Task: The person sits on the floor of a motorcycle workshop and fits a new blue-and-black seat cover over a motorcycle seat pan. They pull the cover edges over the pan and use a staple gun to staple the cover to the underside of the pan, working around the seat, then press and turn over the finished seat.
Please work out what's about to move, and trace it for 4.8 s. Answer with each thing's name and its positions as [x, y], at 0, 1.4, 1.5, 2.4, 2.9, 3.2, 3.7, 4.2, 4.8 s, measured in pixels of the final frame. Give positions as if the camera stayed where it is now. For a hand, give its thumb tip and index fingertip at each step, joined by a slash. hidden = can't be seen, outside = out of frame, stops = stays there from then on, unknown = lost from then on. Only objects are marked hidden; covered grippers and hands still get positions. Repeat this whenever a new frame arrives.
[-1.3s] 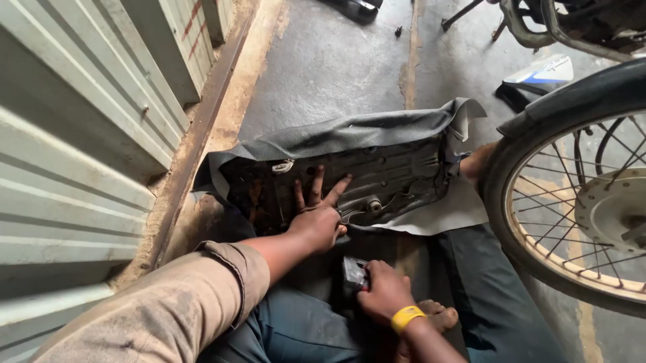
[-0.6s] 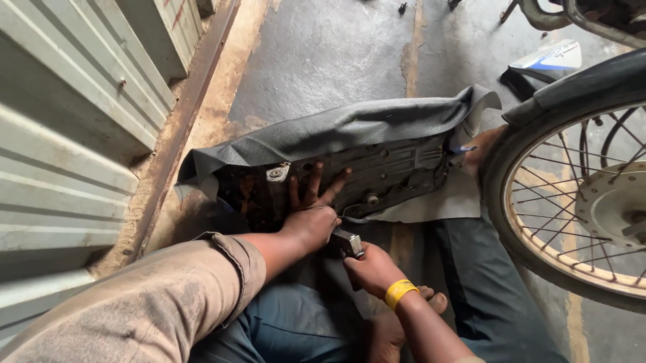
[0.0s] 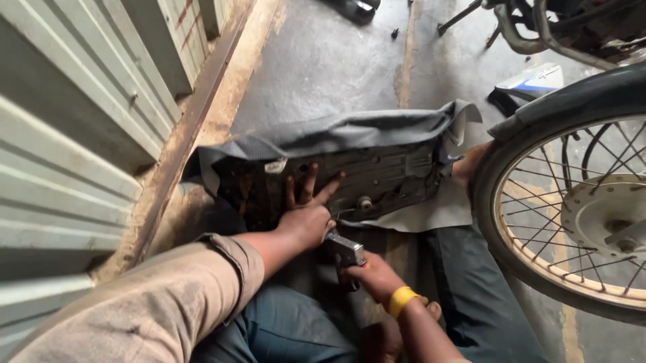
motorcycle seat with loose black cover: [328, 176] [335, 169] [334, 170] [325, 159] [331, 164] [329, 164] [361, 148] stops
metal staple gun with red grip: [346, 257] [364, 245] [380, 258] [364, 270] [364, 270] [364, 270] [364, 270] [364, 270] [354, 268]
left hand: [333, 229]/[324, 221] [335, 222]/[325, 215] [337, 220]/[328, 215] [362, 191]/[351, 199] [334, 221]/[310, 219] [303, 268]/[305, 242] [313, 213]/[304, 202] [318, 225]/[310, 209] [323, 208]/[318, 196]
right hand: [346, 269]/[341, 266] [360, 243]/[360, 252] [365, 265]/[369, 267] [408, 165]/[410, 168] [347, 255]/[335, 225] [327, 258]/[321, 243] [324, 220]/[334, 208] [327, 218]/[335, 211] [346, 299]/[360, 252]

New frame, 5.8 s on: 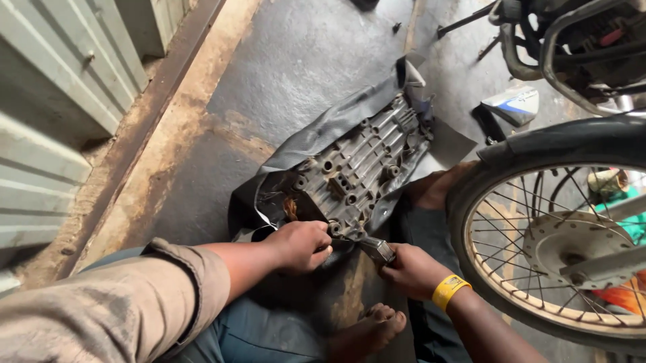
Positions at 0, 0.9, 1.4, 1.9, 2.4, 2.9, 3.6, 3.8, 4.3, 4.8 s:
motorcycle seat with loose black cover: [348, 166] [352, 167] [352, 164] [347, 171] [347, 167] [363, 166] [344, 164] [351, 162] [353, 161] [358, 156]
metal staple gun with red grip: [378, 252] [406, 240] [387, 224] [374, 288] [358, 272] [347, 273] [353, 311] [353, 307] [327, 285] [314, 278]
left hand: [329, 253]/[321, 254] [329, 252]/[319, 253] [331, 252]/[318, 253] [333, 251]/[322, 253] [336, 251]/[325, 251] [337, 260]/[338, 247] [324, 265]/[316, 235] [300, 248]/[312, 225] [307, 232]/[322, 219] [329, 216]/[333, 213]
right hand: [379, 268]/[379, 263] [407, 247]/[405, 252] [383, 246]/[386, 237] [379, 307]/[371, 301] [356, 290]/[356, 288] [329, 297]/[352, 294] [357, 337]/[354, 320] [356, 331]/[353, 309] [326, 307]/[330, 293] [300, 291]/[331, 289]

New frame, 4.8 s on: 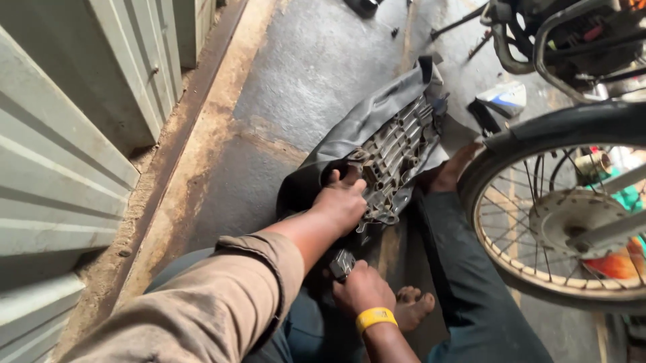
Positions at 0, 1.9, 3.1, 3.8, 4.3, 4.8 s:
motorcycle seat with loose black cover: [376, 156] [304, 192] [338, 190] [323, 184] [328, 178] [315, 174]
metal staple gun with red grip: [341, 266] hidden [368, 283] [368, 283] [358, 275] [350, 279]
left hand: [351, 211]/[353, 208] [201, 211]/[229, 190] [378, 239]/[372, 230] [383, 244]/[374, 225] [385, 232]/[378, 222] [387, 230]/[381, 220]

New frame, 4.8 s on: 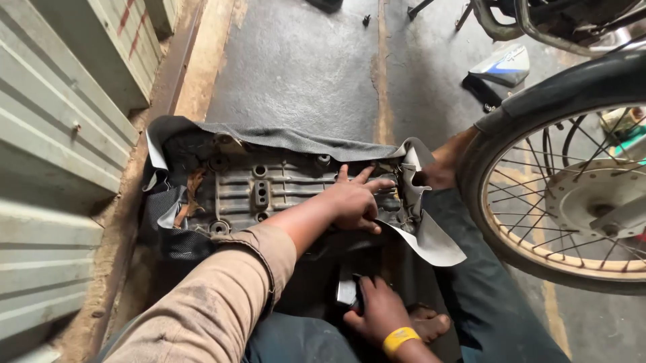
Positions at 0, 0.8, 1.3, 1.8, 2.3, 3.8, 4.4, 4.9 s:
motorcycle seat with loose black cover: [288, 190] [299, 188] [293, 188] [291, 183] [285, 190] [290, 195] [288, 198] [287, 216]
metal staple gun with red grip: [349, 292] [373, 309] [367, 271] [357, 257] [351, 261] [385, 245] [397, 262] [405, 274]
left hand: [375, 236]/[368, 225] [352, 249]/[361, 230] [354, 239]/[363, 221] [344, 238]/[340, 221] [350, 210]/[360, 218] [389, 214]/[374, 214] [392, 221]/[382, 219] [401, 249]/[388, 232]
right hand: [353, 316]/[365, 285] [384, 341]/[372, 315] [374, 279]/[361, 269] [343, 278]/[352, 282] [336, 287]/[358, 286] [382, 259]/[387, 266] [393, 285]/[397, 285] [403, 289]/[404, 295]

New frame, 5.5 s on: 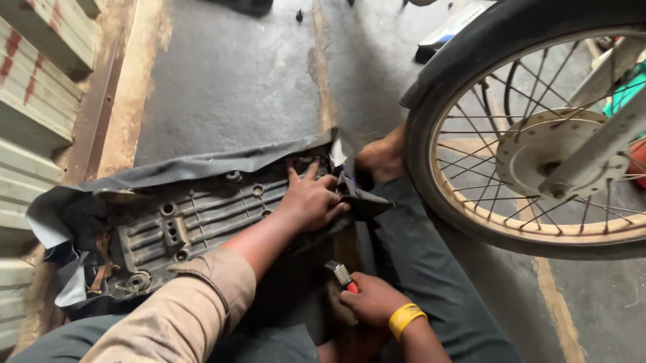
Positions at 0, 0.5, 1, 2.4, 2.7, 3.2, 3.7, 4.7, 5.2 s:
motorcycle seat with loose black cover: [202, 220] [206, 222] [204, 220] [214, 213] [213, 213] [230, 214] [191, 220] [208, 225] [245, 214]
metal staple gun with red grip: [343, 279] [348, 248] [350, 261] [344, 272] [339, 246] [326, 232] [338, 305] [323, 310] [323, 310]
left hand: [346, 212]/[340, 205] [345, 189]/[329, 190] [330, 223]/[325, 208] [337, 216]/[326, 212] [337, 213]/[328, 212] [341, 208]/[339, 203] [319, 211]/[314, 207] [216, 274]/[218, 297] [219, 246]/[230, 261]
right hand: [342, 297]/[351, 297] [351, 263]/[345, 260] [354, 281]/[351, 272] [351, 293]/[342, 279] [339, 262]/[342, 265] [316, 258]/[327, 252] [359, 323]/[335, 295] [344, 240]/[365, 236] [380, 222]/[385, 229]

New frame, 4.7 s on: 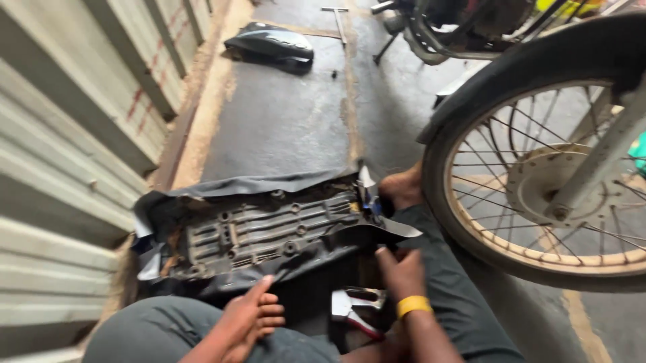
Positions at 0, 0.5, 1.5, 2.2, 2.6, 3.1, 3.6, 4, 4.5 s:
motorcycle seat with loose black cover: [260, 232] [289, 227] [269, 207] [271, 199] [275, 192] [271, 195] [267, 196] [270, 200] [270, 200]
left hand: [266, 269]/[263, 293] [268, 249]/[273, 268] [217, 194]/[206, 209] [339, 265]/[325, 253] [339, 264]/[328, 254] [346, 276]/[339, 255] [354, 265]/[355, 258] [356, 277]/[363, 247] [355, 265]/[361, 252]
right hand: [373, 253]/[392, 253] [406, 241]/[411, 248] [359, 293]/[347, 253] [374, 266]/[376, 250] [353, 286]/[358, 263] [366, 256]/[362, 253] [361, 257]/[358, 260] [371, 249]/[368, 241] [364, 252]/[366, 249]

